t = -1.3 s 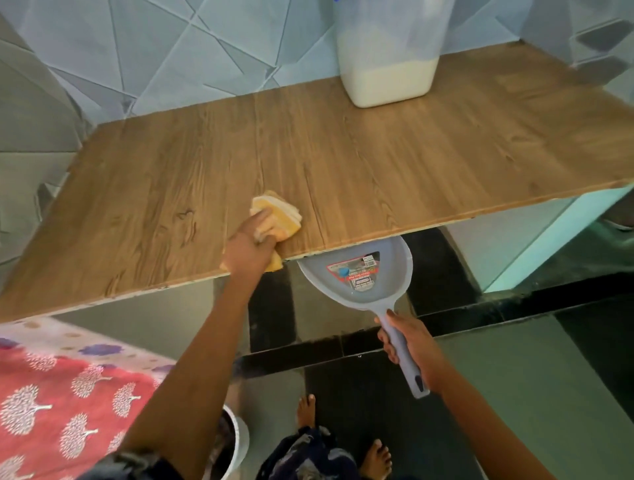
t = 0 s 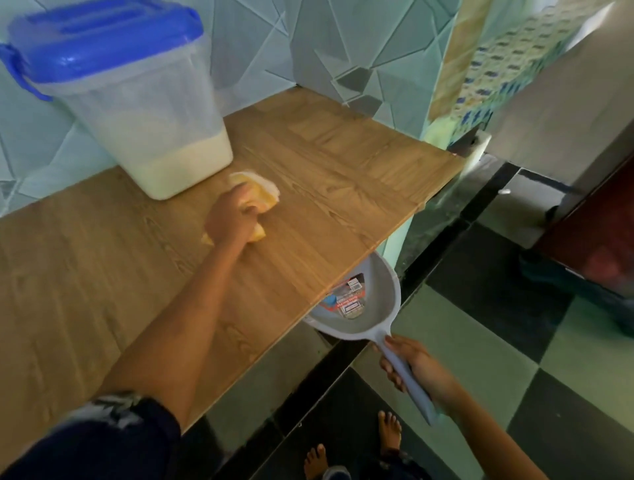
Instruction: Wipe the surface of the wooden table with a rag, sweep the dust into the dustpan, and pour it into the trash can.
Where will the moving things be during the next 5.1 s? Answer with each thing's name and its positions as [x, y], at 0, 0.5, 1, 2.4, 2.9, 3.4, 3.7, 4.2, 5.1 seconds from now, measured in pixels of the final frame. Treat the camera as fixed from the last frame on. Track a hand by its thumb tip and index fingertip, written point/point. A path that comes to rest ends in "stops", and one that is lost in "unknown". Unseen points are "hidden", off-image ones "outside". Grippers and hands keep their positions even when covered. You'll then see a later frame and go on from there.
yellow rag: [250, 200] [376, 173] [412, 236] hidden outside outside outside outside outside
gray plastic dustpan: [354, 300] [375, 274] [370, 286] outside outside outside outside outside outside
left hand: [255, 209]/[248, 187] [368, 186]/[367, 163] [393, 244]/[406, 218] unknown
right hand: [384, 337]/[375, 353] [420, 293]/[412, 305] [424, 297]/[419, 309] outside outside outside outside outside outside

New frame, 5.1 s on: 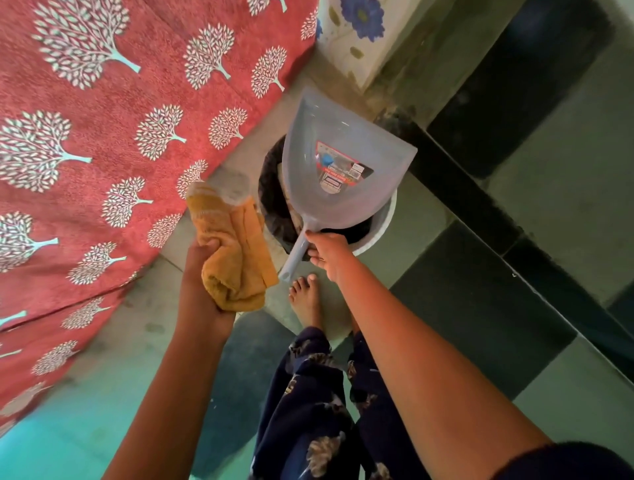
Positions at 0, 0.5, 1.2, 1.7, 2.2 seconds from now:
yellow rag: [232, 252] [270, 201] hidden hidden hidden
left hand: [210, 242]/[234, 236] [302, 256]/[286, 238] unknown
right hand: [303, 234]/[305, 241] [458, 189]/[458, 173] unknown

